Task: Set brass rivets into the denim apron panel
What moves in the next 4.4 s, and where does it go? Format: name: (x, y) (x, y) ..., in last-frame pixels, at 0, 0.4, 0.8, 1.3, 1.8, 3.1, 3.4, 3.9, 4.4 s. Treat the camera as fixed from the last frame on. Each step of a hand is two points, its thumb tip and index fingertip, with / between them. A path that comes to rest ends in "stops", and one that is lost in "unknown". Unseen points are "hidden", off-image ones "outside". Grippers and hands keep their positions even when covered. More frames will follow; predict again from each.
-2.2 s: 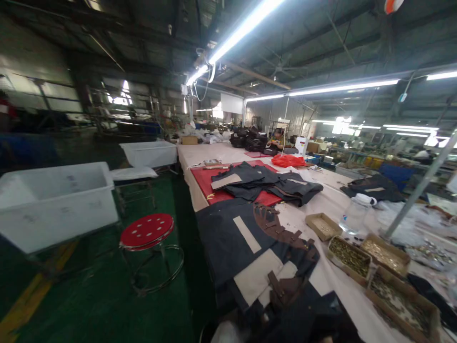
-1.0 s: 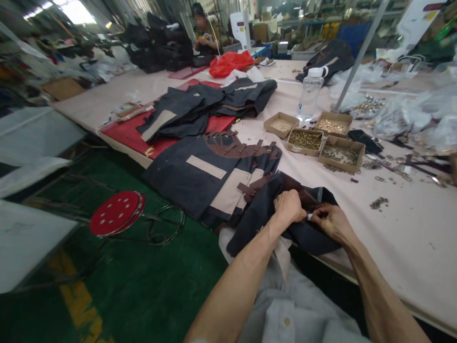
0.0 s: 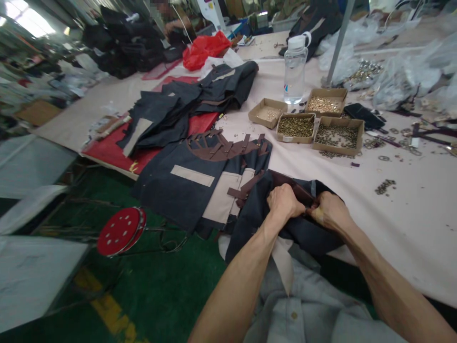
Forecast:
denim apron panel with brown trim: (287, 212) (286, 214) (276, 214) (272, 216) (276, 224) (276, 218) (278, 217) (278, 239) (281, 263)
small brass rivet: hidden hidden hidden (384, 189) (375, 205) (293, 212) (297, 212) hidden hidden
left hand: (298, 211)/(290, 203) (294, 215)/(297, 209) (290, 219)/(297, 218) (290, 224)/(295, 223) (289, 233)/(293, 230) (284, 224)/(291, 222) (285, 224)/(292, 218) (279, 253)/(280, 227) (264, 279)/(251, 264)
right hand: (308, 212)/(314, 211) (375, 217)/(373, 206) (404, 195)/(401, 189) (394, 192)/(395, 192) (373, 208)/(375, 205) (294, 218)/(300, 216) (301, 214)/(303, 212) (311, 229)/(314, 227) (322, 213)/(310, 206)

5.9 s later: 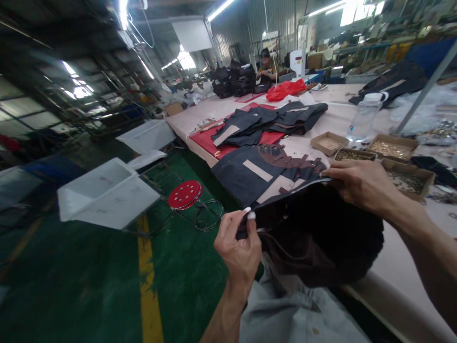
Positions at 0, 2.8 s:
denim apron panel with brown trim: (314, 232) (323, 208)
left hand: (254, 219)/(252, 214) (309, 196)/(308, 191)

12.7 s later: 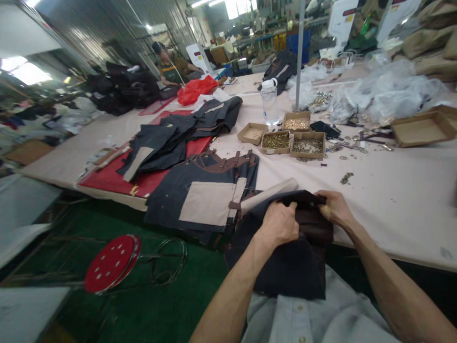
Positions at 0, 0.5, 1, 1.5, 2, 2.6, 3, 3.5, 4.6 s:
denim apron panel with beige pocket: (282, 246) (285, 238) (285, 238) (283, 239) (283, 235) (272, 230) (272, 230) (277, 233) (276, 234)
small brass rivet: hidden hidden hidden hidden hidden hidden (343, 180) (316, 202) (298, 207)
left hand: (293, 223)/(293, 210) (287, 215)/(289, 209) (287, 212)/(291, 209) (298, 207)/(296, 208) (297, 206)/(292, 202) (295, 202)/(291, 200) (293, 205)/(292, 201) (294, 211)/(293, 206) (288, 210)/(292, 207)
right hand: (321, 207)/(313, 201) (317, 194)/(312, 184) (314, 209)/(309, 208) (312, 206)/(313, 208) (312, 206)/(314, 207) (348, 181)/(349, 178) (347, 183)/(349, 184) (319, 201)/(321, 201) (303, 205)/(306, 204)

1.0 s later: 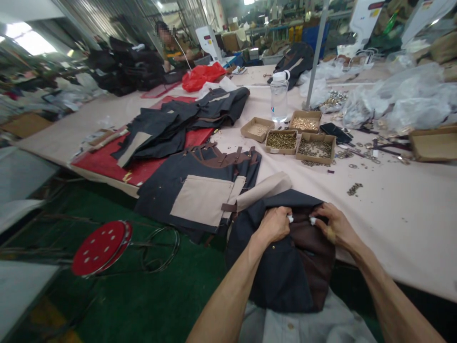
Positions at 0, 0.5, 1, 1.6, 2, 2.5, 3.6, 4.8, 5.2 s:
denim apron panel with beige pocket: (282, 250) (280, 250) (280, 245) (269, 238) (269, 238) (274, 242) (272, 242) (270, 246) (271, 248)
small brass rivet: hidden hidden hidden hidden (352, 191) (321, 213) (300, 216) hidden hidden
small metal buckle: hidden hidden hidden hidden hidden hidden hidden (348, 164) (308, 212)
left hand: (287, 221)/(292, 218) (300, 217)/(297, 217) (299, 215)/(294, 209) (297, 210)/(293, 208) (295, 213)/(293, 209) (295, 221)/(294, 214) (288, 219)/(293, 215) (291, 217)/(293, 211) (295, 221)/(296, 215)
right hand: (318, 221)/(312, 219) (316, 216)/(317, 220) (315, 216)/(317, 218) (358, 194)/(359, 190) (357, 196)/(358, 197) (325, 213)/(326, 213) (306, 215)/(308, 214) (352, 165)/(355, 164) (311, 215)/(314, 211)

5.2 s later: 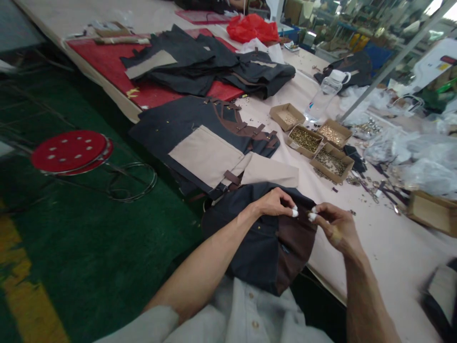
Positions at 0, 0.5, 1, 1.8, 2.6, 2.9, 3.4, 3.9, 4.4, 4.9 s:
small metal buckle: (311, 213) (294, 214) (294, 213) (289, 211) (293, 213) (294, 214) (296, 216) (298, 220) (304, 225) (305, 224)
left hand: (296, 215)/(296, 211) (293, 213)/(290, 213) (291, 215)/(293, 210) (290, 204)/(291, 202) (294, 215)/(291, 210) (289, 216)/(290, 213) (293, 219)/(294, 219) (292, 221)/(294, 221) (299, 227)/(301, 225) (299, 228)/(303, 225)
right hand: (314, 217)/(316, 215) (298, 222)/(293, 220) (299, 215)/(302, 207) (291, 217)/(289, 213) (298, 217)/(295, 212) (297, 217)/(295, 214) (300, 220)/(300, 215) (303, 223)/(305, 219) (310, 229)/(306, 226) (311, 229)/(308, 227)

